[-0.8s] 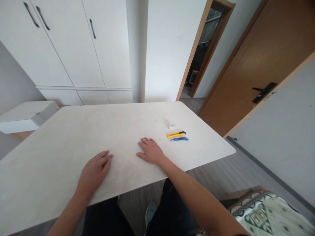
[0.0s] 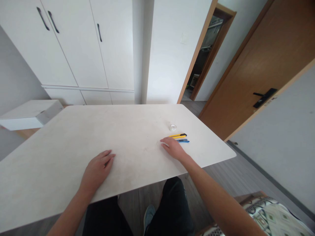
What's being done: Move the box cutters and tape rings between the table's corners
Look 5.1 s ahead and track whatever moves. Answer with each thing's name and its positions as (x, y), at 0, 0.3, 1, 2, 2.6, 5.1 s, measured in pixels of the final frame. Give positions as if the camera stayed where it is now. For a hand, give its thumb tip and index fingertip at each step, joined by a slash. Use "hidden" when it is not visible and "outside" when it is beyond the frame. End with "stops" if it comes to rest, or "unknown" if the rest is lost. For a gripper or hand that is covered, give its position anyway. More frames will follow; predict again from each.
yellow box cutter: (178, 136) (178, 136) (175, 137) (170, 125) (110, 130) (47, 151)
blue box cutter: (182, 141) (179, 141) (177, 136) (171, 125) (113, 129) (41, 147)
clear tape ring: (173, 127) (173, 127) (173, 127) hidden hidden (57, 138)
right hand: (162, 144)/(159, 142) (184, 142)/(179, 139) (181, 137)/(177, 136) (172, 131)/(171, 125) (115, 136)/(114, 130) (60, 141)/(64, 137)

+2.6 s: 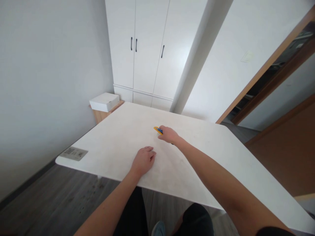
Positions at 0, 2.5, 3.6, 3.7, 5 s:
yellow box cutter: (158, 130) (114, 131) stops
blue box cutter: (160, 130) (111, 127) stops
right hand: (160, 137)/(159, 131) (123, 127)/(125, 124) (195, 165)/(197, 156) stops

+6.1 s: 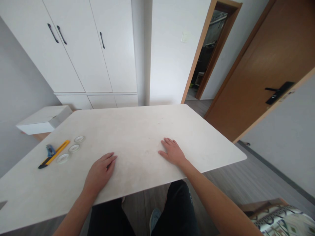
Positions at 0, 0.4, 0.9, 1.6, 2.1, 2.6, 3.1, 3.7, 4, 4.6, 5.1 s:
clear tape ring: (80, 139) (80, 139) (80, 139) (75, 146) (76, 141) (78, 137) (80, 138) (79, 139) (83, 137) (139, 143) (140, 143)

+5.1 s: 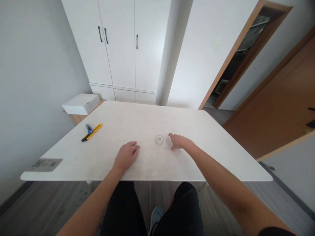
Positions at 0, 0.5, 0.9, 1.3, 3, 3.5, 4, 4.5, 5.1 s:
yellow box cutter: (92, 132) (92, 132) (92, 132) (92, 132) (92, 132) (97, 126) (115, 126) (178, 138) (198, 142)
clear tape ring: (159, 139) (158, 140) (157, 141) (156, 141) (197, 132) stops
right hand: (173, 151)/(169, 137) (160, 147)/(154, 136) (159, 145)/(154, 139) (159, 144)/(155, 139) (130, 137)/(131, 139) (83, 135)/(96, 123) (119, 132)/(119, 130) (186, 142)/(182, 139) (207, 144)/(202, 142)

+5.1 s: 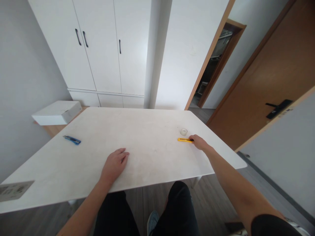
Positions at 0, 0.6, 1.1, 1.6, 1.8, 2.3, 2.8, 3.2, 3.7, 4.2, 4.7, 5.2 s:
blue box cutter: (73, 140) (73, 140) (75, 140) (77, 145) (114, 142) (191, 146) stops
right hand: (193, 142)/(189, 140) (158, 139)/(156, 138) (78, 144)/(83, 142) (84, 145)/(85, 143) (120, 142)/(119, 141) (196, 147)/(193, 145) (163, 150)/(162, 144) (157, 154)/(158, 144) stops

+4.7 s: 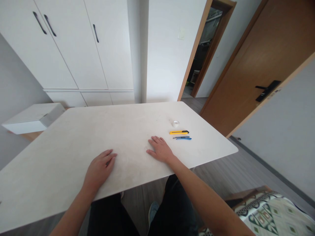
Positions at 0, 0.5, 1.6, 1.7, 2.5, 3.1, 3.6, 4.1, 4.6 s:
blue box cutter: (183, 138) (183, 138) (183, 138) (183, 138) (183, 138) (183, 138) (183, 138) (180, 134) (177, 131)

